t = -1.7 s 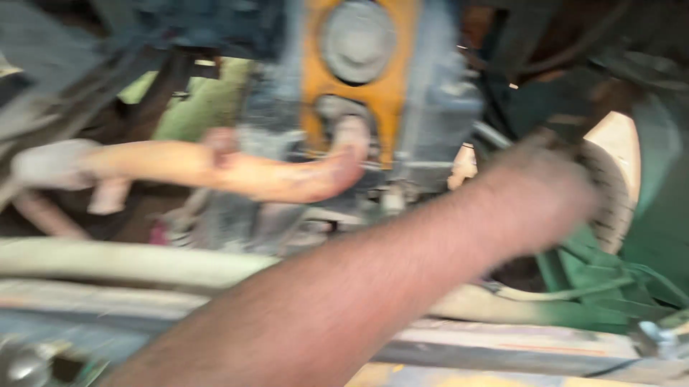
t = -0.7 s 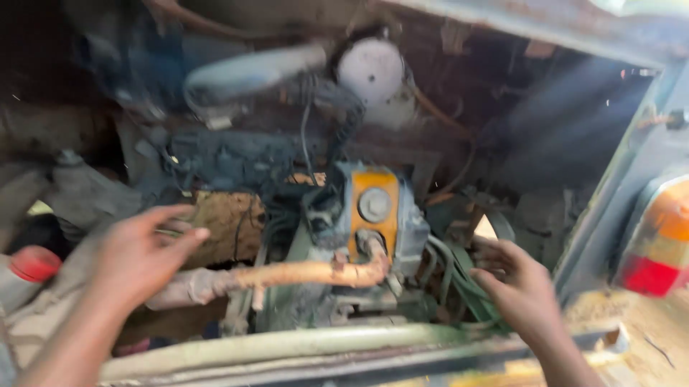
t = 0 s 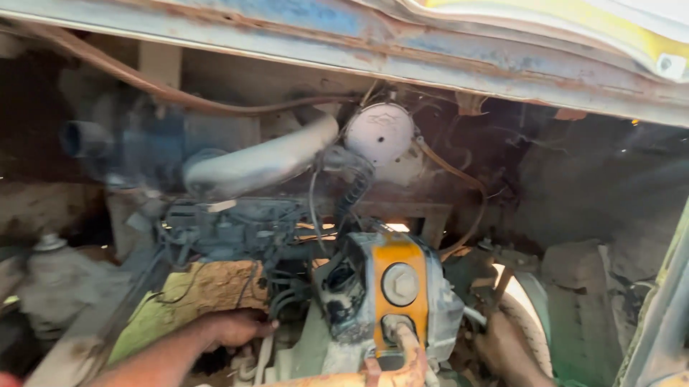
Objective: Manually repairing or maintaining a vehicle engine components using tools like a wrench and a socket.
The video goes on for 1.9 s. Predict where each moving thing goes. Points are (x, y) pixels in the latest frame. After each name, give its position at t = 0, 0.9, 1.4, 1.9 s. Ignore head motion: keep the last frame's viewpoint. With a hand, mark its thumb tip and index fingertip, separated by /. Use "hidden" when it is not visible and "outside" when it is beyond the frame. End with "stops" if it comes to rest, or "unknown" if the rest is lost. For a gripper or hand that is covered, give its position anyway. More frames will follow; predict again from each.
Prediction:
ribbed beige engine shroud: (248, 363) (226, 330) (232, 290) hidden
left hand: (277, 325)/(272, 332) (281, 252)/(271, 251) (272, 226)/(264, 233) unknown
right hand: (470, 342)/(477, 319) (471, 284)/(467, 309) (472, 312)/(466, 322) (480, 260)/(471, 257)

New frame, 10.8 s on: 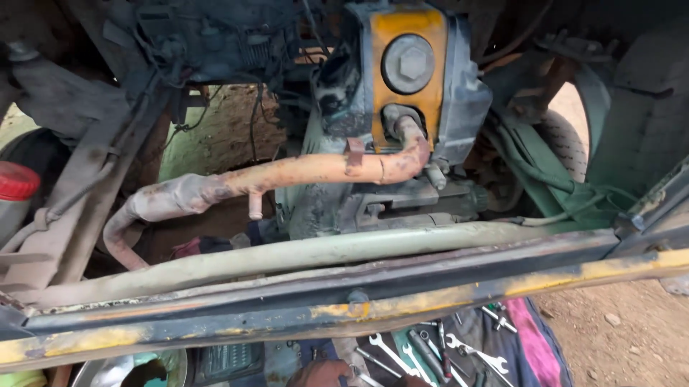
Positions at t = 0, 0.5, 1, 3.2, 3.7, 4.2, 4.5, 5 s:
dark grey engine cover: (466, 108) (466, 108) (466, 108) (466, 108) (466, 108) (466, 108) (455, 74) (445, 70)
left hand: (345, 386)/(348, 376) (343, 386)/(346, 380) outside/(325, 381) unknown

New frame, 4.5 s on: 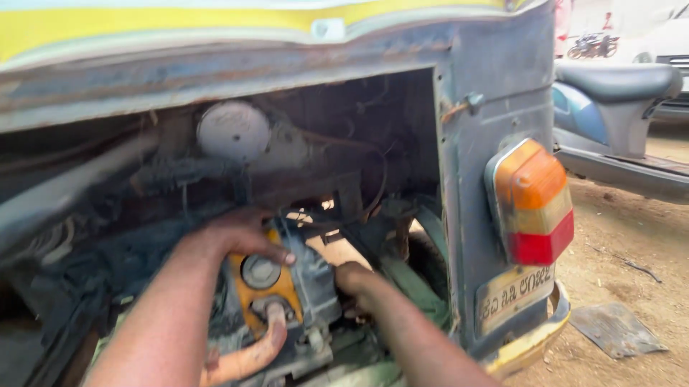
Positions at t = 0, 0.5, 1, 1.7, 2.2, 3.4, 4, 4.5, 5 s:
dark grey engine cover: (317, 284) (317, 275) (345, 234) outside outside outside outside hidden hidden
small steel wrench: hidden hidden hidden hidden hidden hidden hidden (371, 378) (318, 244)
left hand: (290, 265)/(281, 223) (297, 256)/(287, 222) (272, 201)/(265, 213) (301, 377)/(298, 366) outside outside outside outside/(290, 382) (295, 296)/(301, 267)
right hand: (325, 269)/(324, 281) (318, 262)/(307, 270) (380, 247)/(367, 255) outside outside outside unknown

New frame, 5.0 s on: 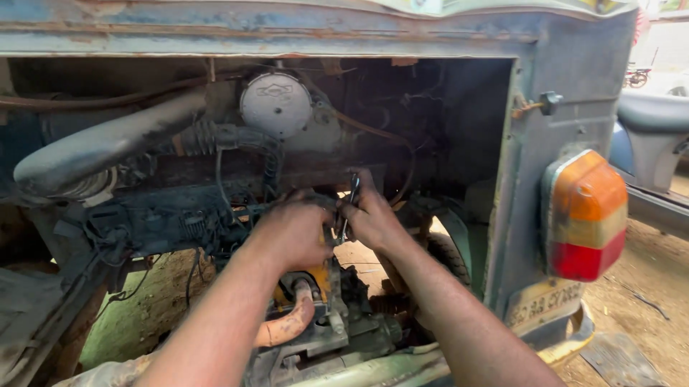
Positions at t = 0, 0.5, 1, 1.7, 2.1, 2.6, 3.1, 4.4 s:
small steel wrench: (349, 207) (350, 232) (351, 255) (370, 233) (373, 232) (378, 230) stops
left hand: (324, 250)/(331, 226) (330, 249)/(345, 240) (334, 243)/(344, 239) (349, 233)/(347, 223) (350, 230)/(350, 223) (351, 227)/(348, 221) (360, 233)/(362, 223) (366, 228)/(362, 233)
right hand: (343, 202)/(352, 170) (356, 163)/(364, 193) (360, 266)/(362, 265) (366, 226)/(355, 237) (373, 222)/(361, 233) (376, 222)/(359, 234) (376, 221)/(361, 233) (366, 231)/(358, 227)

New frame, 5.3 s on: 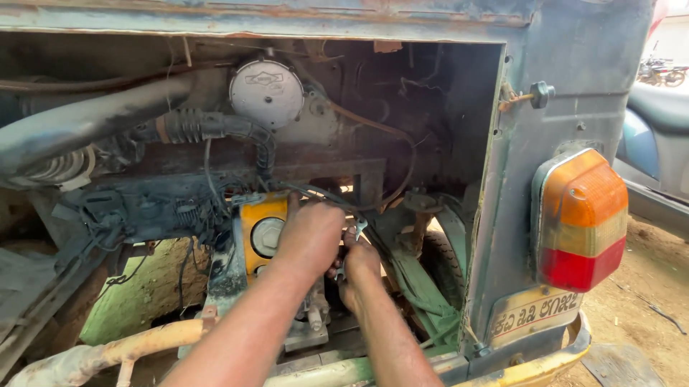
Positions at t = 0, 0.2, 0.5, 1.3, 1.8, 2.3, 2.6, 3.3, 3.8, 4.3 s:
small steel wrench: (358, 232) (355, 231) (348, 240) (362, 225) (363, 223) (362, 226) (365, 228) (360, 244) (359, 253) (358, 252)
left hand: (328, 236)/(331, 234) (328, 239)/(326, 236) (330, 232)/(335, 232) (306, 245)/(329, 200) (312, 247)/(330, 202) (307, 242)/(337, 207) (308, 243)/(335, 211) (337, 260)/(333, 196) (345, 258)/(329, 190) (319, 246)/(330, 191)
right hand: (351, 228)/(336, 238) (349, 229)/(333, 236) (344, 239)/(330, 238) (336, 230)/(335, 224) (330, 232)/(331, 231) (334, 228)/(332, 235) (334, 234)/(332, 231) (331, 225)/(331, 232) stops

